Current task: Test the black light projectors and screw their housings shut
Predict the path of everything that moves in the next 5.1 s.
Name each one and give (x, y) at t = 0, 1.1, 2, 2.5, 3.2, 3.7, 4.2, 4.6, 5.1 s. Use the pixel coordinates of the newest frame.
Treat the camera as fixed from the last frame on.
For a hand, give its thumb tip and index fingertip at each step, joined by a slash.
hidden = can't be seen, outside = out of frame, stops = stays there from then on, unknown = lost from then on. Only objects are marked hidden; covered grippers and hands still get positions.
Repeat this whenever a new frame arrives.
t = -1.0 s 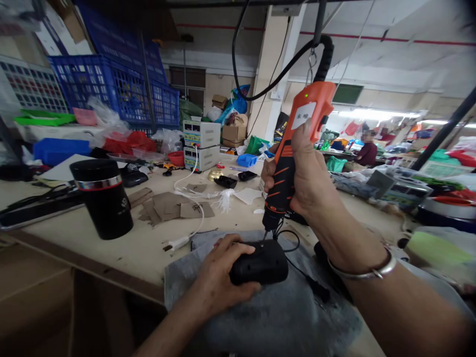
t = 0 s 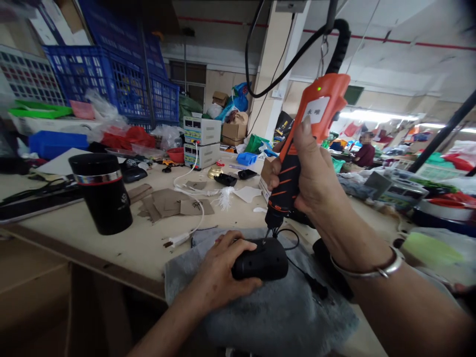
orange electric screwdriver: (300, 152) (302, 155) (317, 150) (322, 142) (306, 144) (295, 151) (295, 150) (300, 153) (331, 148)
right hand: (304, 120)/(280, 154) (308, 120)/(290, 150) (330, 110)/(299, 141) (400, 90)/(291, 143) (348, 91)/(287, 141) (266, 141)/(277, 161) (269, 163)/(277, 177) (270, 163)/(283, 176) (296, 133)/(305, 151)

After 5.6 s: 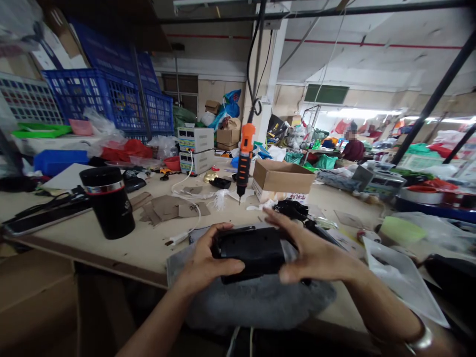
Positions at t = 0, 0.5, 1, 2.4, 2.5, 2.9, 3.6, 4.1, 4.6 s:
orange electric screwdriver: (245, 161) (245, 161) (245, 161) (245, 161) (245, 161) (251, 174) (264, 178) (251, 156) (250, 155)
black light projector: (250, 253) (262, 246) (267, 251) (237, 244) (237, 244) (241, 247) stops
left hand: (243, 266)/(231, 230) (249, 260)/(241, 229) (253, 256)/(249, 229) (228, 248)/(226, 229) (228, 251)/(227, 230) (238, 264)/(239, 234) stops
right hand: (273, 265)/(266, 206) (272, 262)/(271, 224) (279, 258)/(272, 232) (284, 245)/(269, 217) (290, 236)/(275, 214) (231, 165)/(254, 145) (260, 172)/(267, 168) (248, 146)/(248, 156) (250, 144)/(251, 155)

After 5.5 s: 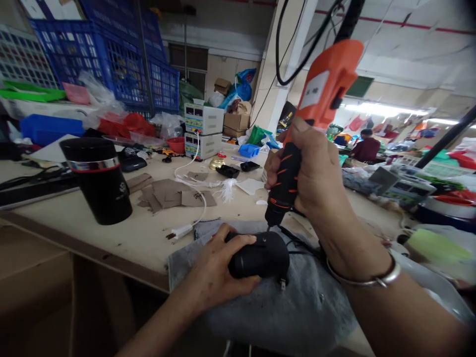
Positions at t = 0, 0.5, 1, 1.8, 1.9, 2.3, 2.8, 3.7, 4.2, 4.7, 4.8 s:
orange electric screwdriver: (305, 136) (323, 138) (287, 157) hidden hidden hidden hidden hidden hidden hidden hidden
black light projector: (259, 256) (259, 253) (273, 261) hidden hidden hidden hidden hidden hidden hidden hidden
left hand: (251, 274)/(257, 240) (251, 271)/(256, 237) (261, 297)/(245, 234) unknown
right hand: (294, 121)/(284, 140) (311, 120)/(303, 137) (324, 289)/(302, 200) unknown

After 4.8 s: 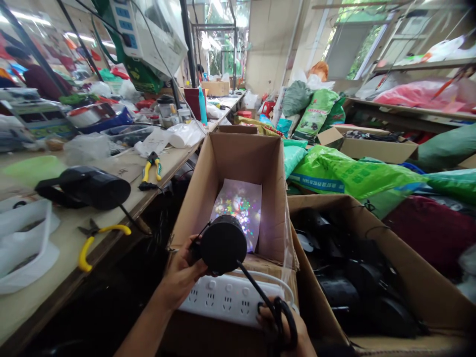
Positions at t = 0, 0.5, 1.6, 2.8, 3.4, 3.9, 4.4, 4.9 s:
black light projector: (222, 244) (235, 245) (253, 278) hidden hidden hidden hidden hidden
black light projector: hidden hidden hidden (356, 298) (347, 291) outside (340, 274) (291, 249)
left hand: (211, 259)/(204, 239) (223, 261)/(215, 246) (240, 274)/(235, 243) (256, 272)/(246, 259) (253, 275)/(244, 260) (282, 267)/(270, 235) (283, 280)/(276, 239) (263, 261)/(259, 250)
right hand: (264, 320)/(257, 318) (267, 312)/(270, 317) (276, 283)/(264, 277) unknown

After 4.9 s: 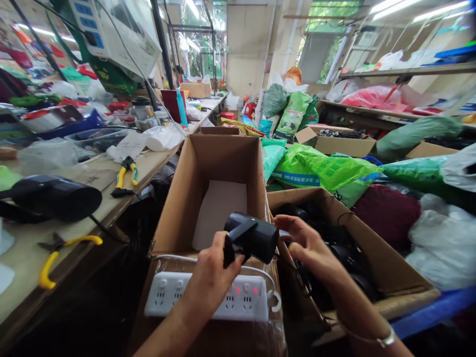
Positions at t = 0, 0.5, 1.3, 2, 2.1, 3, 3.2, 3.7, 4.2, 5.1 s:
black light projector: (251, 237) (249, 230) (180, 233) (198, 227) (200, 225) (209, 230) (213, 233) (217, 260) (246, 290) outside
left hand: (241, 255)/(237, 245) (237, 246)/(221, 239) (182, 251)/(167, 241) (191, 243)/(184, 231) (192, 241)/(187, 229) (198, 245)/(190, 235) (205, 247)/(195, 239) (224, 281)/(229, 264) (221, 324)/(229, 260) (237, 278)/(229, 248)
right hand: (285, 246)/(277, 221) (297, 271)/(296, 274) (257, 300)/(251, 304) (250, 311)/(241, 305) (249, 310)/(241, 306) (248, 309)/(244, 314) (250, 303)/(252, 308) (241, 282)/(255, 244) (287, 341)/(263, 265) outside

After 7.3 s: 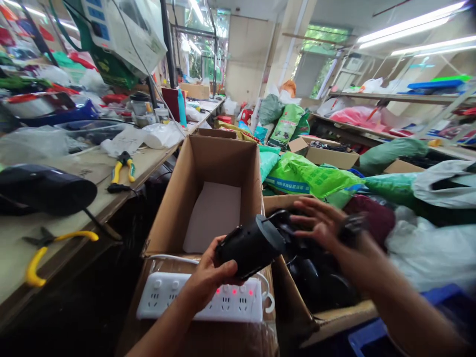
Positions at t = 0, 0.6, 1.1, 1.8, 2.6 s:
black light projector: (251, 247) (246, 254) (203, 237) (206, 231) (208, 234)
left hand: (237, 264)/(231, 242) (238, 265)/(227, 250) (192, 248)/(181, 236) (190, 251)/(180, 237) (192, 248)/(186, 237)
right hand: (318, 228)/(304, 201) (249, 271)/(256, 235) (289, 294)/(286, 283) (247, 306)/(243, 302) (254, 313)/(241, 304)

